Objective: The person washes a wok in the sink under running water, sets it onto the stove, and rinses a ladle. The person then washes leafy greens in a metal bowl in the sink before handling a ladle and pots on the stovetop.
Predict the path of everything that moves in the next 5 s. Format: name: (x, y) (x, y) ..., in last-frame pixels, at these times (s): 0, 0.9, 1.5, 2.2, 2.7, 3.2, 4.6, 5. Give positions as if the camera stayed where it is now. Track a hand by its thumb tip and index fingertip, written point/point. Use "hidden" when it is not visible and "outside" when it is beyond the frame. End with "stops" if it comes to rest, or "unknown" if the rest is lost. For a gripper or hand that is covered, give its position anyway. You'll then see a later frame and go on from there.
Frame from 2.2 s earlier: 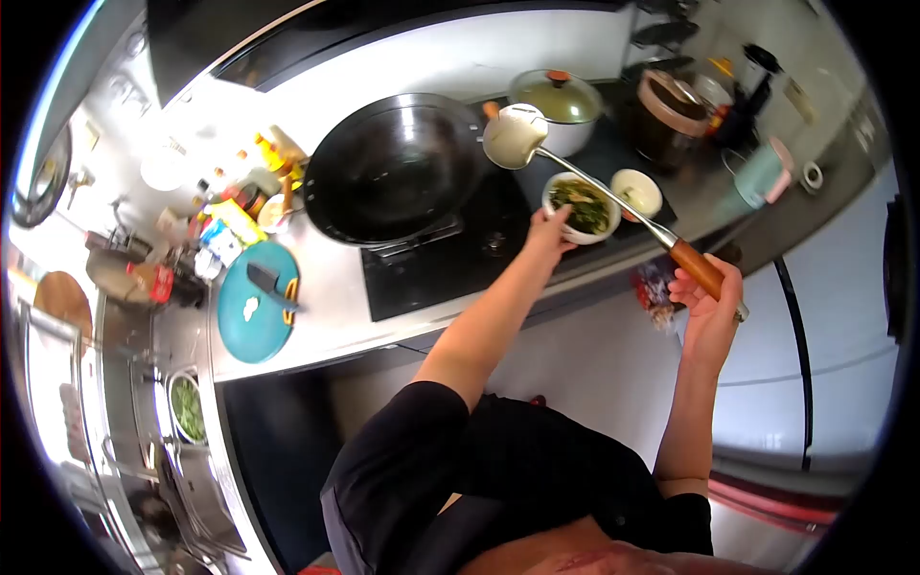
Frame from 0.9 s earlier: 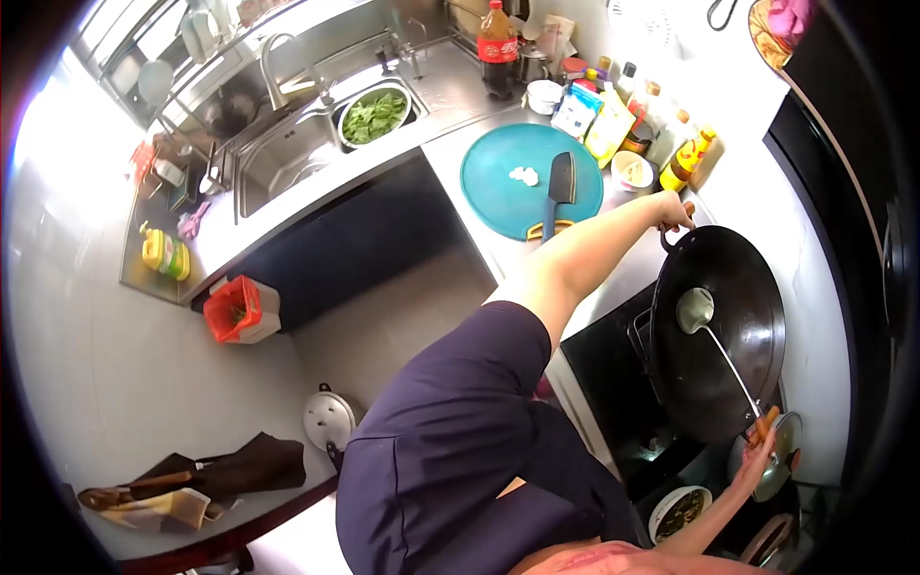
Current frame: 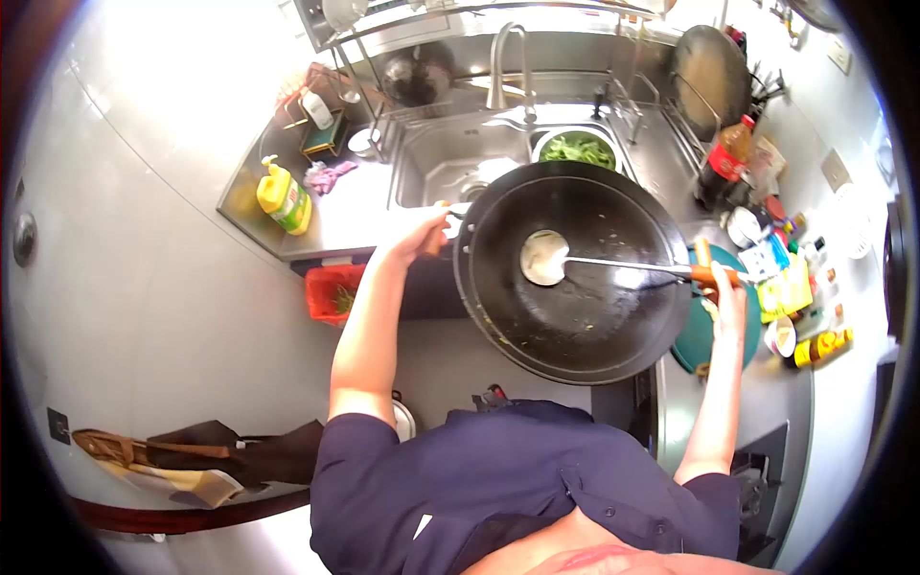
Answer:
black wok with wooden handles: (572, 272) (436, 152) (451, 141) (454, 162) (446, 165) (444, 155) (438, 161) (435, 159)
steel ladle with wooden handle: (625, 264) (451, 182) (522, 148) (520, 178) stops
left hand: (445, 210)/(446, 217) (368, 134)/(365, 137) (411, 128)/(407, 129) (408, 178)/(405, 183) (409, 183)/(406, 192) (406, 170)/(404, 180) stops
right hand: (716, 266)/(709, 269) (509, 132)/(506, 142) (536, 132)/(538, 123) (535, 131)/(529, 128) (544, 116)/(545, 115) (513, 129)/(513, 125) (476, 208)/(476, 203) (470, 207)/(470, 208)

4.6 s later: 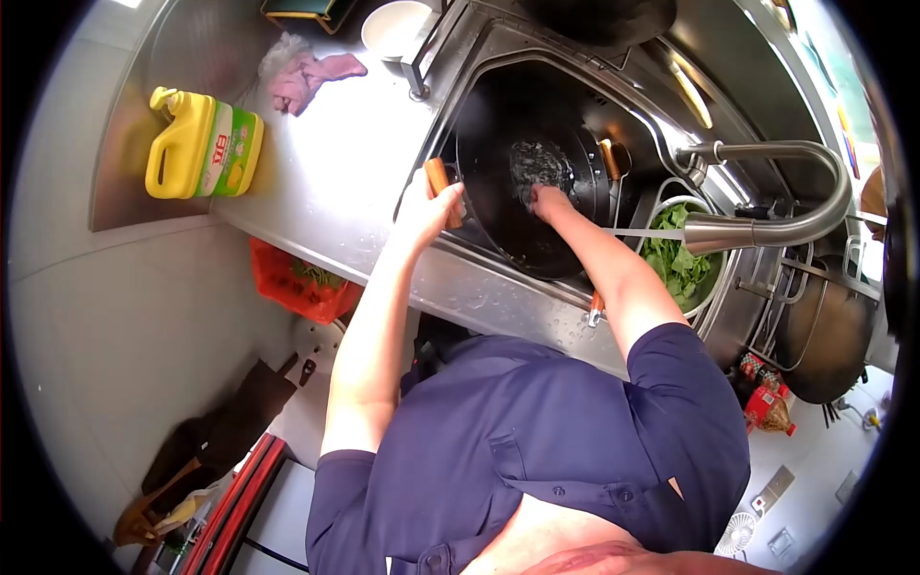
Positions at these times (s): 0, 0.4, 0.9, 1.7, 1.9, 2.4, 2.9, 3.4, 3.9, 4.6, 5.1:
black wok with wooden handles: (529, 180) (525, 173) (530, 177) (526, 177) (524, 173) (542, 179) (568, 162) (542, 161) (526, 157) stops
steel wool scrubber: (529, 196) (527, 228) (516, 221) (528, 213) (545, 144) (541, 259) (529, 208) (516, 162) (503, 123) (531, 134) (548, 141)
left hand: (459, 183)/(446, 184) (464, 183)/(448, 184) (466, 185)/(446, 187) (470, 186)/(450, 189) (467, 186)/(447, 189) (475, 173)/(463, 176) (545, 148)/(512, 140) (479, 161)/(467, 158) (461, 188)/(448, 187) stops
right hand: (531, 207)/(535, 196) (525, 211)/(524, 208) (522, 218)/(521, 218) (535, 214)/(533, 213) (545, 144)/(551, 139) (549, 264)/(546, 262) (501, 224)/(494, 213) (474, 187)/(472, 185) (503, 126)/(503, 121) (487, 200)/(481, 192) (479, 168)/(475, 163)

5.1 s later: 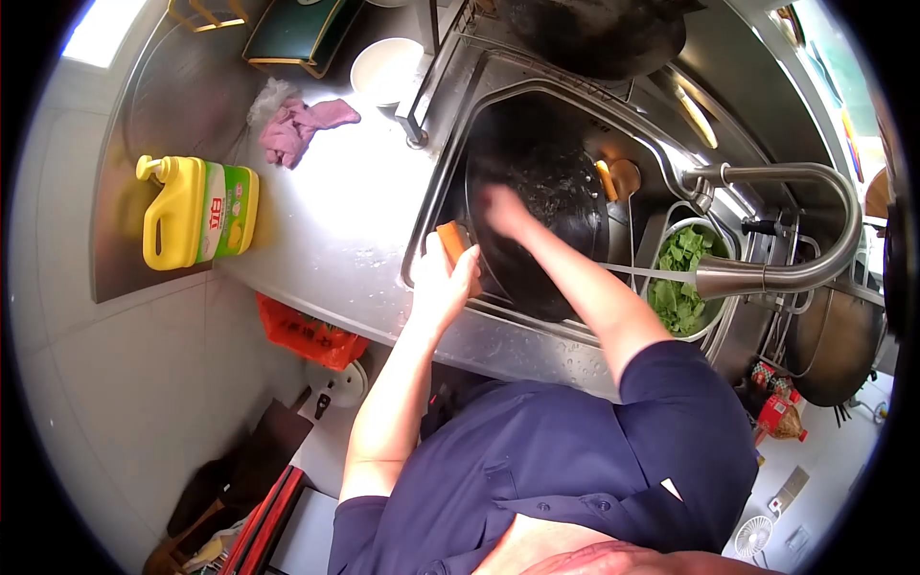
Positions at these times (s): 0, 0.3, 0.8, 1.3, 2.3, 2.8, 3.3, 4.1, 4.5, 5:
steel wool scrubber: (552, 172) (561, 175) (540, 293) (491, 243) (530, 235) (481, 198) (528, 163) (551, 239) (539, 210) (522, 171)
right hand: (483, 209)/(479, 204) (559, 175)/(561, 179) (551, 298)/(551, 295) (499, 256)/(496, 251) (537, 236)/(542, 232) (479, 213)/(477, 204) (526, 173)/(532, 161) (553, 214)/(551, 211) (482, 221)/(485, 217) (517, 172)/(522, 167)

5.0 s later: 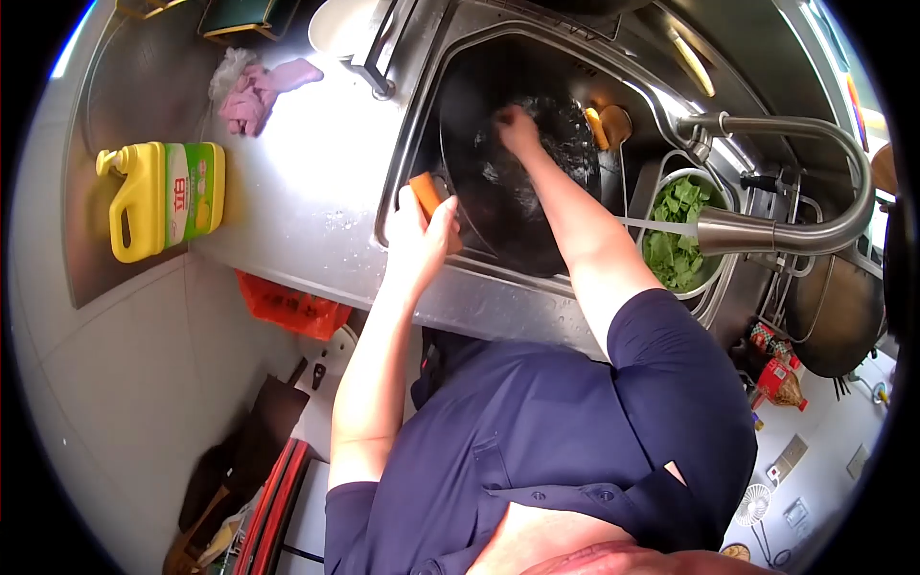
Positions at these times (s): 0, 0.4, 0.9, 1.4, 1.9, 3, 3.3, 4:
black wok with wooden handles: (519, 161) (517, 159) (525, 156) (540, 157) (599, 199) (537, 261) (548, 239) (609, 262)
steel wool scrubber: (503, 119) (565, 219) (454, 156) (506, 164) (621, 149) hidden hidden hidden
left hand: (450, 204)/(434, 202) (452, 200)/(438, 199) (449, 203)/(437, 203) (460, 200)/(446, 197) (530, 202)/(506, 201) (343, 347)/(342, 316) (338, 147)/(350, 150) (441, 79)/(439, 100)
right hand: (498, 120)/(503, 115) (564, 211)/(560, 210) (462, 182)/(461, 174) (511, 170)/(511, 161) (621, 154)/(620, 146) (640, 192)/(636, 204) (698, 242)/(690, 246) (733, 345)/(727, 337)

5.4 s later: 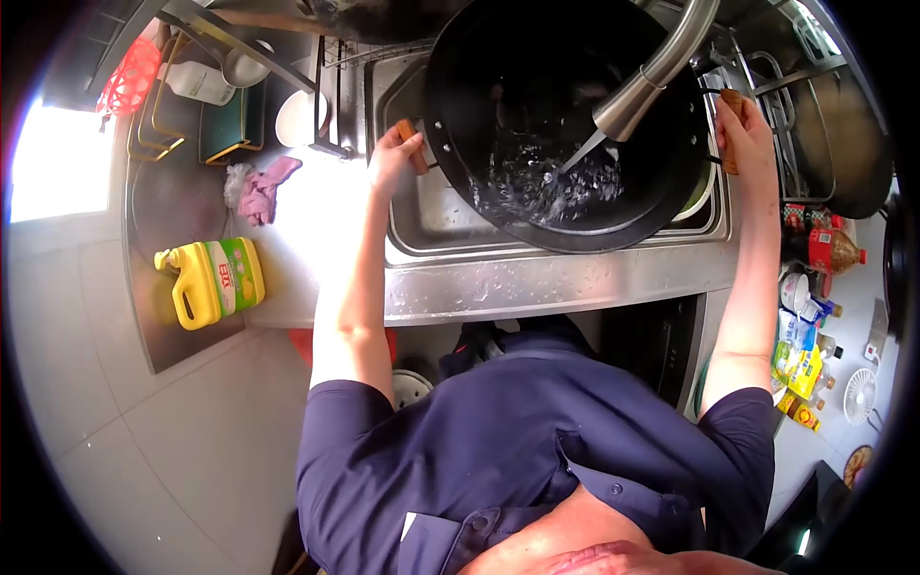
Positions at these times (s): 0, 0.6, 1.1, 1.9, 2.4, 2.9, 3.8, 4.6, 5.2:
black wok with wooden handles: (566, 115) (504, 201) (438, 189) (505, 213) (457, 219) (461, 282) (715, 507) (721, 519) (723, 523)
left hand: (419, 133)/(419, 131) (335, 159)/(333, 166) (311, 210)/(300, 211) (342, 282)/(317, 269) (465, 337)/(429, 302) (575, 569)/outside outside/(728, 570) (770, 466)/(764, 464) (770, 473)/(763, 468)
right hand: (718, 101)/(720, 111) (637, 157)/(632, 168) (524, 153)/(517, 159) (642, 63)/(648, 56) (502, 166)/(502, 174) (488, 199)/(485, 191) (705, 468)/(703, 461) (709, 546)/(704, 545) (697, 557)/(695, 550)

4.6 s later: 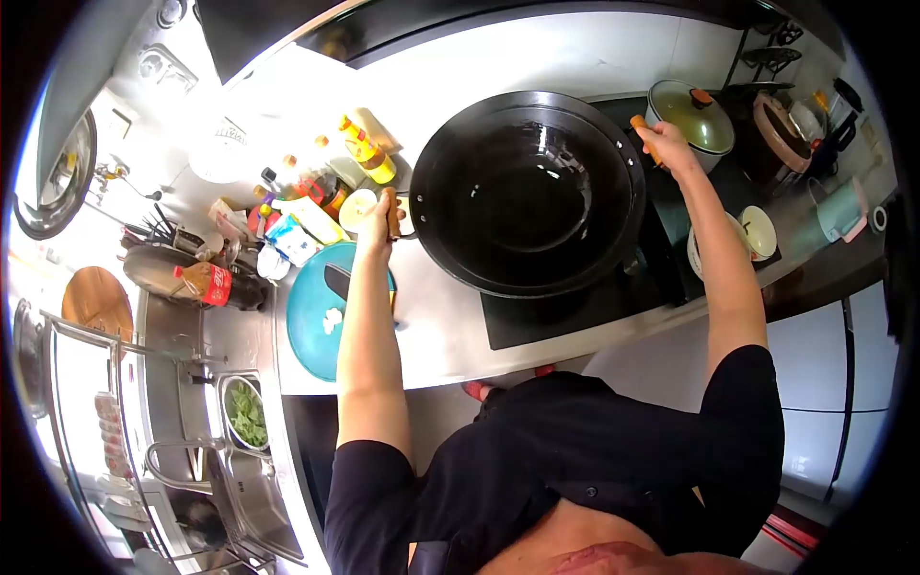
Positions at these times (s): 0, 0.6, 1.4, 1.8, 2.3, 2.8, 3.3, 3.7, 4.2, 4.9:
black wok with wooden handles: (528, 194) (530, 187) (509, 191) (509, 191) (509, 191) (509, 191) (509, 191) (509, 191) hidden hidden
steel ladle with wooden handle: (270, 461) (270, 461) (270, 461) (270, 461) (270, 461) (270, 461) (270, 461) (270, 461) (264, 483) (266, 468)
left hand: (383, 191)/(396, 198) (393, 177)/(407, 188) (384, 199)/(390, 208) (412, 286)/(416, 290) (439, 369)/(442, 372) (412, 466)/(415, 470) (346, 544)/(354, 544) (293, 532)/(300, 530) (257, 506)/(265, 496) (249, 482)/(248, 481)
right hand: (638, 129)/(644, 140) (667, 143)/(662, 151) (625, 268)/(633, 265) (632, 272)/(630, 264) (631, 276)/(623, 257) (619, 278)/(617, 252) (352, 438)/(348, 429) (270, 473)/(265, 466) (249, 499)/(252, 493) (219, 444)/(217, 438)

